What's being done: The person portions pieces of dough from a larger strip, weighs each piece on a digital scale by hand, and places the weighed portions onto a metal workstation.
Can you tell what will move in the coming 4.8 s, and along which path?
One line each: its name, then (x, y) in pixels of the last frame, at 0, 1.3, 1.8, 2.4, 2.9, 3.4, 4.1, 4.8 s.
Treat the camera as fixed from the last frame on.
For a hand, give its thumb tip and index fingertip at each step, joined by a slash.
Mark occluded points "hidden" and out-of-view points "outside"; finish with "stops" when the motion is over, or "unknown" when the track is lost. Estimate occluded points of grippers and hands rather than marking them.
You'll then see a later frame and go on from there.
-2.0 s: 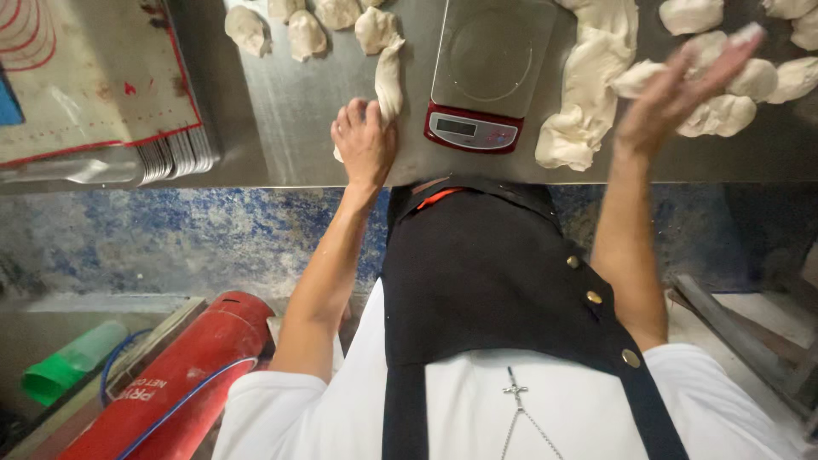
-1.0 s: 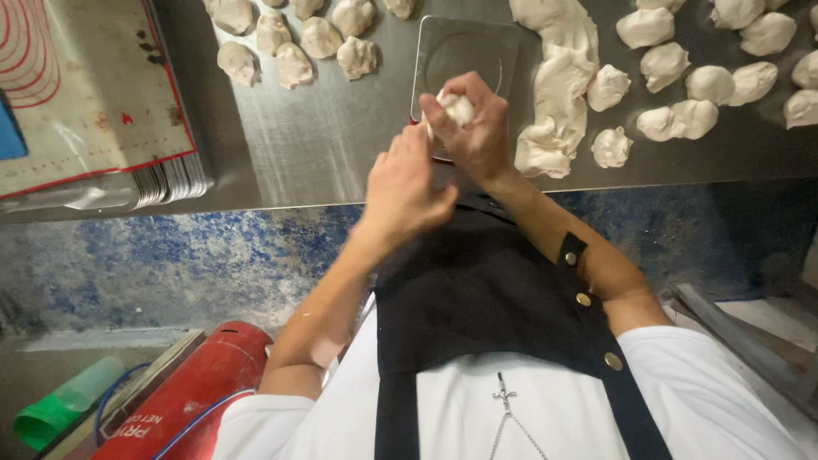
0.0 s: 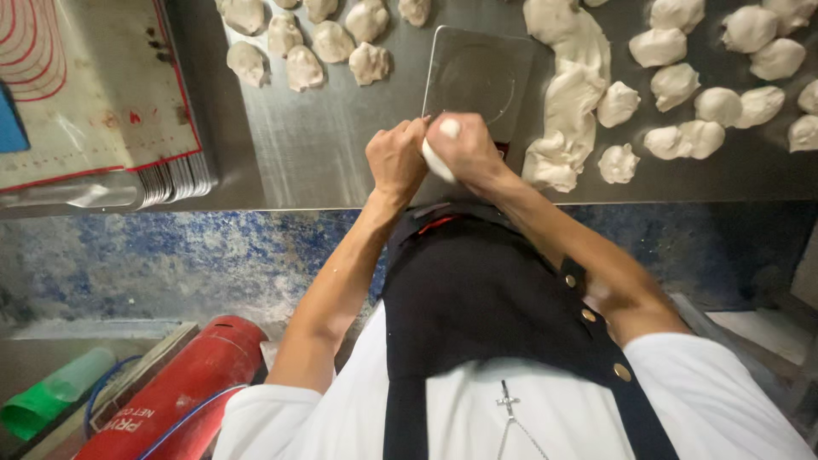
dough portion: (441, 147) (487, 78) (489, 65) hidden hidden hidden hidden hidden
round dough portion: hidden (460, 110) (404, 129) (416, 105) (455, 115) (517, 138) (506, 52) hidden
small dough scrap: hidden hidden hidden hidden hidden (437, 126) (429, 150) (451, 202)
left hand: (428, 126)/(423, 134) (474, 128)/(478, 110) (405, 159)/(397, 105) (412, 142)/(418, 124) (450, 155)/(435, 115) (451, 138)/(442, 126) (442, 149)/(440, 145) (464, 212)/(464, 211)
right hand: (421, 122)/(420, 138) (480, 116)/(481, 112) (470, 88)/(471, 44) (474, 75)/(472, 57) (445, 105)/(449, 112) (488, 219)/(509, 126) (498, 178)/(494, 159) (476, 224)/(459, 192)

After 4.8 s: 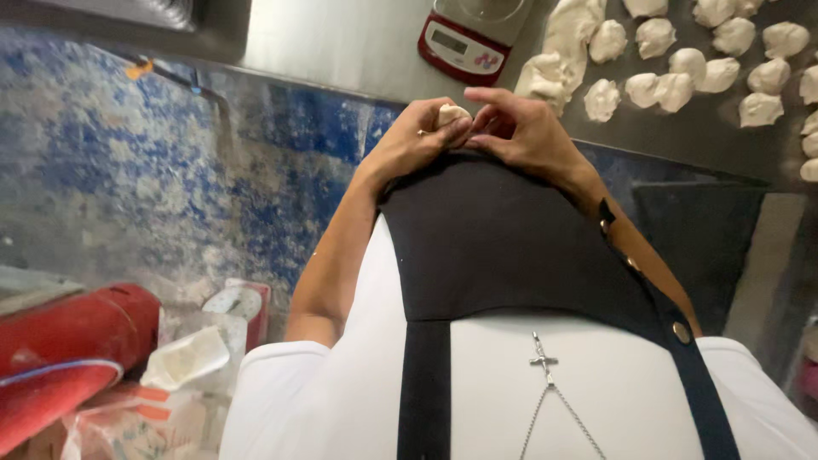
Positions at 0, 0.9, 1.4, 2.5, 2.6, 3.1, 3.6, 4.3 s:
round dough portion: hidden (446, 2) outside outside outside outside outside (571, 57)
small dough scrap: (451, 118) hidden hidden outside outside outside outside outside
left hand: (463, 129)/(461, 135) (442, 28)/outside outside outside outside outside outside outside
right hand: (473, 143)/(464, 105) (446, 16)/(454, 9) outside outside outside outside outside (620, 51)/(578, 53)

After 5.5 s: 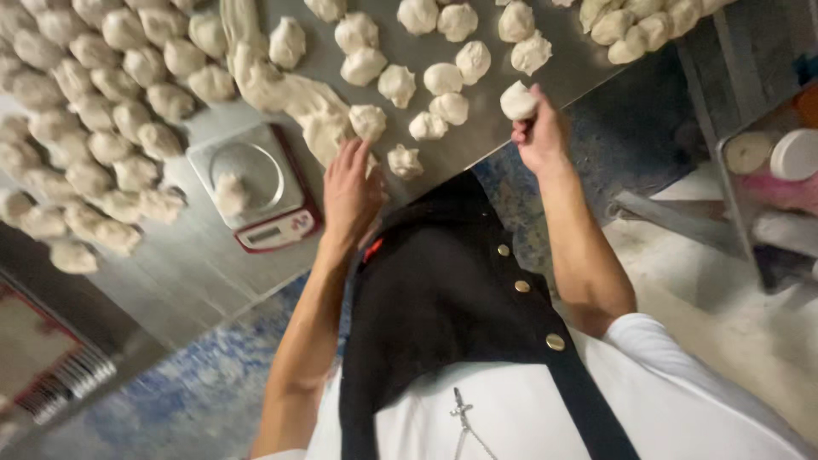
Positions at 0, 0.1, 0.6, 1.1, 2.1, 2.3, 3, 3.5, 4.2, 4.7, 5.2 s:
round dough portion: (518, 101) (543, 108) (594, 75) (550, 58) (550, 58) (550, 58) (550, 58) (550, 58) hidden hidden hidden
dough ball: (367, 121) (381, 112) (369, 112) (396, 154) (399, 183) (394, 202) (424, 180) (554, 129) hidden hidden hidden
dough ball: (530, 52) (530, 52) (530, 52) (530, 52) (520, 150) (518, 142) (526, 87) (523, 92) hidden hidden hidden
dough ball: (516, 22) (516, 22) (516, 22) (516, 22) (516, 22) (516, 22) (516, 22) (516, 22) (465, 101) outside outside
dough ball: hidden hidden (472, 24) (472, 24) (472, 24) (472, 24) (472, 24) (472, 24) outside outside outside
left hand: (380, 171)/(370, 141) (392, 146)/(387, 108) (349, 106)/(369, 96) (418, 153)/(412, 152) (389, 179)/(402, 168) (386, 180)/(387, 176) (424, 152)/(430, 162) (463, 118)/(467, 80) (450, 92)/(467, 103) outside/(392, 2) outside
right hand: (538, 82)/(524, 92) (557, 82)/(538, 95) (594, 71)/(614, 65) (502, 107)/(537, 86) (514, 131)/(516, 116) (541, 115)/(530, 125) (509, 99)/(547, 81) (526, 131)/(560, 119) (484, 31)/(499, 9) outside outside

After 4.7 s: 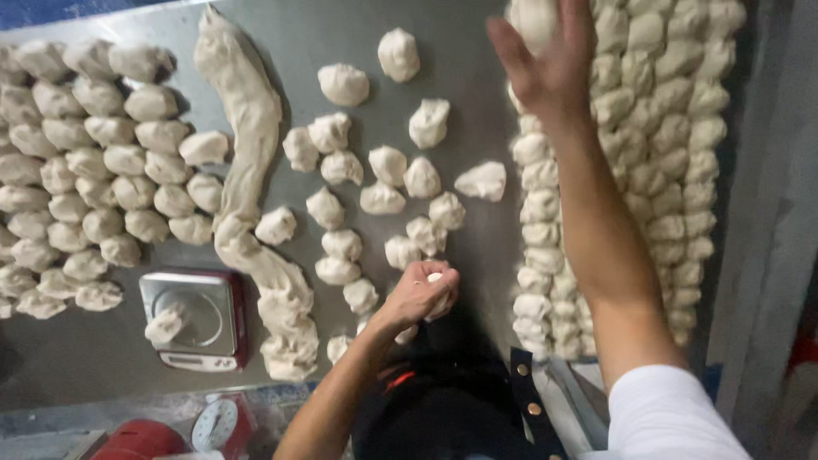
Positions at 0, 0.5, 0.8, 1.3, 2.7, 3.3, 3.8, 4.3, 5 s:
dough ball: (436, 277) (392, 71) outside outside hidden hidden hidden hidden hidden
dough ball: (533, 22) outside outside outside hidden hidden hidden hidden hidden
dough ball: (429, 123) (429, 123) (429, 123) (429, 123) (477, 96) (518, 98) (478, 63) (485, 72) hidden
dough ball: (330, 132) (330, 132) (330, 132) hidden (346, 119) (416, 90) (446, 79) (384, 82) (384, 82)
dough ball: (341, 167) (341, 167) (341, 167) (341, 167) (341, 167) (341, 167) (341, 167) (370, 186) hidden
dough ball: (387, 165) (387, 165) (387, 165) (387, 165) (387, 165) (387, 165) (387, 165) (406, 174) (547, 151)
left hand: (457, 276)/(454, 293) (392, 115)/(384, 56) outside (364, 75)/(356, 49) (331, 136)/(328, 106) (439, 77)/(436, 88) (458, 101)/(433, 67) (361, 182)/(352, 169) (425, 176)/(423, 155)
right hand: (507, 40)/(524, 17) outside outside (380, 73)/(365, 35) (482, 77)/(461, 78) (494, 91)/(494, 93) (472, 70)/(479, 50) (382, 179)/(380, 166) (565, 103)/(526, 116)

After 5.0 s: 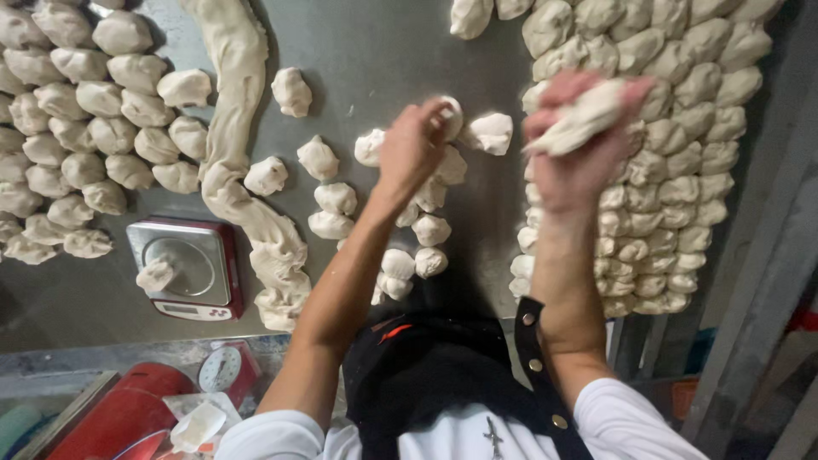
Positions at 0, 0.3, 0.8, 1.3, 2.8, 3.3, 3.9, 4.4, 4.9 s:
dough ball: (582, 118) (584, 90) (545, 167) (518, 67) (484, 18) (484, 18) hidden hidden hidden
dough ball: (446, 118) (449, 120) (473, 69) (469, 53) (427, 18) (427, 18) hidden hidden hidden
tapered dough piece: (489, 133) (489, 133) (489, 133) (489, 133) (517, 166) (481, 89) hidden hidden hidden
dough ball: (469, 172) (469, 172) (469, 172) (469, 172) (411, 160) (418, 103) (452, 70) stops
dough ball: (371, 147) (371, 147) (371, 147) (371, 147) (371, 147) (371, 147) (244, 138) (508, 171) (538, 102)
dough ball: hidden hidden hidden hidden hidden hidden (380, 154) (391, 138) (476, 89)
left hand: (445, 122)/(449, 95) (438, 118)/(442, 103) (476, 92)/(466, 35) (470, 52)/(457, 34) (405, 112)/(434, 123) (426, 117)/(407, 78) (351, 143)/(335, 102) (409, 116)/(409, 140) (463, 87)/(459, 75)
right hand: (650, 83)/(599, 89) (639, 88)/(575, 114) (556, 141)/(547, 157) (507, 80)/(531, 32) (529, 135)/(514, 165) (479, 108)/(498, 64) (418, 119)/(428, 118) (524, 162)/(526, 142) (508, 119)/(531, 91)

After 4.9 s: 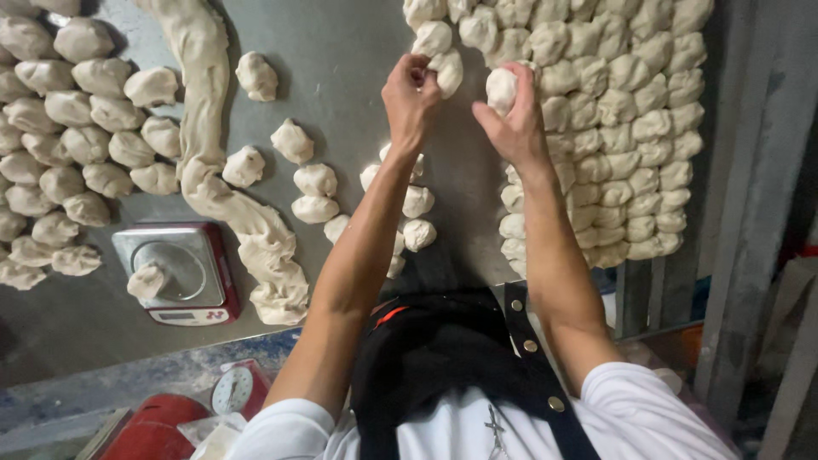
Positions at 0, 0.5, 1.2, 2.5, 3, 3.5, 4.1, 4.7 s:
dough ball: (501, 88) (454, 54) (462, 93) hidden hidden hidden hidden hidden
dough ball: (446, 72) (422, 54) (432, 88) hidden hidden hidden hidden hidden
dough ball: (257, 75) (257, 75) (295, 23) (479, 91) (529, 78) hidden hidden hidden
dough ball: (293, 141) (293, 141) (285, 137) (377, 142) (480, 157) (505, 110) hidden hidden
dough ball: hidden hidden (416, 138) (416, 138) (432, 147) (486, 97) (516, 101) (516, 101)
dough ball: (314, 179) (314, 179) (314, 179) (314, 179) (314, 179) (314, 179) (468, 140) (511, 162)
dough ball: (314, 208) (314, 208) (314, 208) (314, 208) (314, 208) (314, 208) (362, 85) (461, 152)
left hand: (434, 68)/(430, 56) (425, 60)/(412, 38) (242, 145)/(225, 112) (376, 147)/(373, 132) (442, 135)/(439, 151) (488, 110)/(483, 80) (382, 83)/(379, 60) (497, 144)/(491, 135)
right hand: (484, 100)/(507, 67) (450, 69)/(470, 43) (252, 27)/(270, 10) (462, 114)/(473, 93) (494, 147)/(496, 154) (511, 112)/(532, 88) (478, 133)/(483, 135) (516, 161)/(542, 147)

